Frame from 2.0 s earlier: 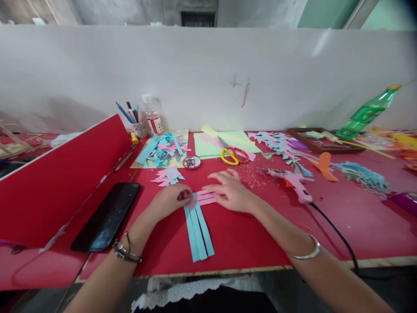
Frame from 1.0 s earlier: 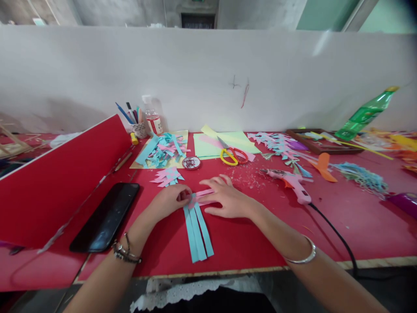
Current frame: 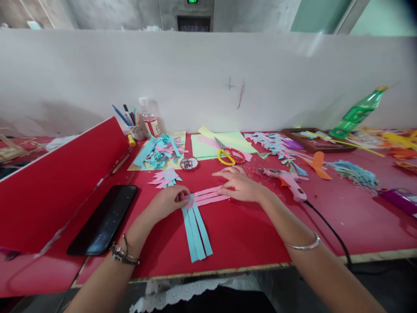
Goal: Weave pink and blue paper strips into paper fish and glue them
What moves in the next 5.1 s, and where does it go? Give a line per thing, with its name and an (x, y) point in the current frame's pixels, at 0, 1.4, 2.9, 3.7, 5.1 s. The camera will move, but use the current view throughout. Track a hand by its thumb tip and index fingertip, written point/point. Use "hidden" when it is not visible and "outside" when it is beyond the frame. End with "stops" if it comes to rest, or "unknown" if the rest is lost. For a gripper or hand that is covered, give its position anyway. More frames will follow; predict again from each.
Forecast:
woven pink and blue paper strips: (195, 211) (195, 212) (196, 210) (195, 208) (191, 174)
yellow and red scissors: (227, 154) (227, 154) (227, 154) (224, 152) (248, 156)
left hand: (188, 199)/(188, 198) (188, 200)/(189, 198) (188, 200)/(189, 198) (191, 198)/(190, 188) (187, 166)/(185, 173)
right hand: (219, 192)/(220, 196) (214, 196)/(212, 198) (218, 183)/(219, 186) (228, 160)/(229, 151) (237, 157)/(238, 167)

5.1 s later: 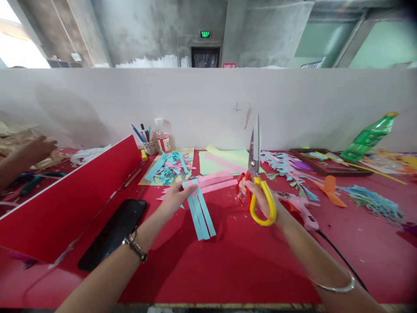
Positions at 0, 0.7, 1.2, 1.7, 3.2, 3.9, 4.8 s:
woven pink and blue paper strips: (199, 193) (189, 185) (190, 184) (194, 193) (193, 186) (189, 185) (183, 176)
yellow and red scissors: (255, 181) (230, 208) (231, 205) (229, 208) (228, 209) (235, 200) (232, 203)
left hand: (196, 186)/(193, 191) (186, 182)/(184, 185) (186, 183)/(186, 185) (192, 189)/(192, 189) (188, 185)/(188, 187) (186, 185)/(183, 188) (187, 185)/(184, 184)
right hand: (244, 181)/(245, 190) (228, 214)/(231, 203) (229, 212)/(232, 202) (227, 213)/(232, 204) (225, 214)/(235, 214) (230, 204)/(242, 208) (229, 207)/(234, 201)

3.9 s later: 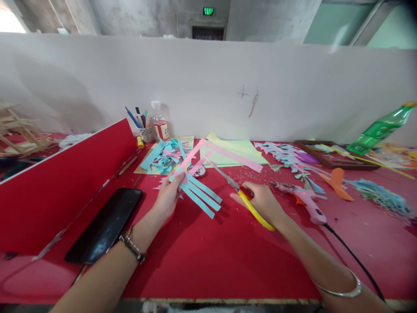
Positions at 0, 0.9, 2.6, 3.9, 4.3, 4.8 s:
woven pink and blue paper strips: (189, 174) (183, 164) (181, 164) (183, 165) (176, 168) (170, 164)
yellow and red scissors: (240, 191) (237, 194) (230, 199) (231, 200) (236, 193) (234, 193)
left hand: (186, 173)/(182, 177) (186, 174)/(184, 173) (188, 174)/(186, 175) (189, 175)/(187, 176) (184, 172)/(182, 174) (178, 170)/(174, 171)
right hand: (233, 195)/(245, 200) (231, 198)/(237, 192) (226, 205)/(233, 201) (226, 206)/(237, 206) (231, 197)/(241, 201) (232, 198)/(241, 197)

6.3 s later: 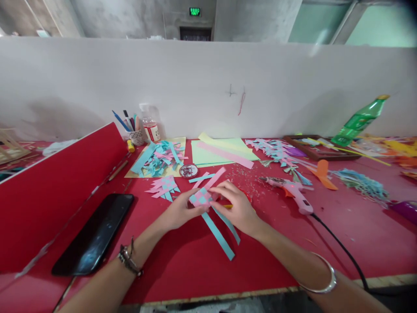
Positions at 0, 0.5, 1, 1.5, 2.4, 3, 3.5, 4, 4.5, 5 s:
woven pink and blue paper strips: (205, 199) (206, 198) (206, 198) (207, 202) (204, 201) (216, 172) (207, 177) (195, 171) (176, 162) (161, 157)
yellow and red scissors: (229, 204) (229, 204) (229, 204) (229, 204) (229, 204) (229, 204) (229, 204) (220, 205) (217, 202) (229, 184)
left hand: (206, 206)/(202, 189) (209, 201)/(209, 188) (209, 201)/(209, 188) (209, 200)/(207, 202) (203, 196)/(203, 201) (190, 185)/(185, 175) (209, 201)/(211, 194) (193, 183)/(198, 190) (175, 175)/(180, 185) (165, 172)/(171, 182)
right hand: (213, 202)/(208, 192) (213, 200)/(207, 193) (213, 201)/(205, 196) (215, 199)/(214, 202) (219, 196)/(217, 200) (230, 182)/(228, 183) (218, 192)/(218, 193) (228, 210)/(226, 200) (230, 207)/(226, 201) (225, 198)/(233, 193)

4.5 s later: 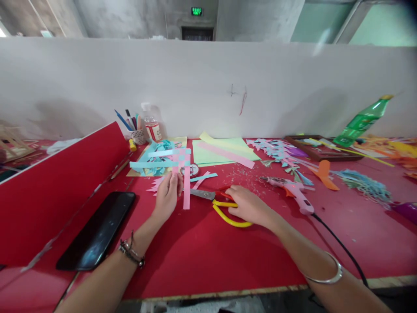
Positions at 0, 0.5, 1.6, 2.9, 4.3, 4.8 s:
woven pink and blue paper strips: (178, 161) (164, 155) (172, 158) (169, 157) (179, 154) (179, 155)
yellow and red scissors: (218, 201) (230, 183) (227, 195) (227, 192) (222, 196) (223, 195)
left hand: (176, 173)/(181, 183) (166, 170)/(172, 181) (173, 171)/(176, 181) (175, 172)/(177, 177) (180, 175)/(185, 184) (182, 176)/(186, 185)
right hand: (231, 206)/(226, 200) (226, 197)/(234, 192) (222, 204)/(233, 202) (224, 199)/(236, 200) (219, 206)/(227, 201) (219, 205)/(229, 203)

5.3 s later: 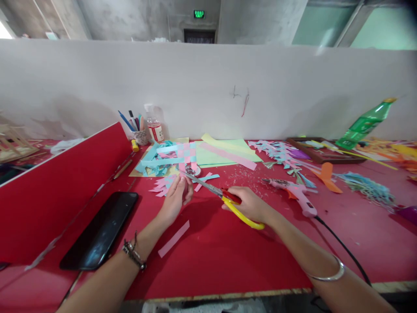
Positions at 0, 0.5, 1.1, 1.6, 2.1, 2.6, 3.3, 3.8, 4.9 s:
woven pink and blue paper strips: (182, 156) (183, 155) (175, 183) (175, 183) (175, 183) (180, 178) (168, 157) (179, 165) (178, 166)
yellow and red scissors: (225, 197) (225, 196) (229, 187) (230, 186) (238, 178) (233, 181) (234, 180) (230, 192) (231, 195)
pink paper strip offcut: (174, 238) (174, 238) (174, 238) (167, 251) (179, 231) (208, 218) stops
pink paper strip offcut: hidden hidden (186, 219) (178, 233) (193, 215) (205, 200) stops
left hand: (187, 177)/(189, 187) (188, 177)/(190, 185) (188, 224)/(191, 218) (178, 232)/(173, 230) (191, 216)/(194, 212) (182, 184)/(181, 174) (166, 157)/(170, 167) (182, 172)/(177, 178) (180, 172)/(175, 180)
right hand: (222, 207)/(231, 206) (223, 205)/(234, 205) (226, 195)/(237, 197) (228, 193)/(238, 196) (234, 183)/(243, 189) (232, 186)/(241, 191) (232, 185)/(241, 190) (229, 202)/(231, 198) (229, 202)/(230, 199)

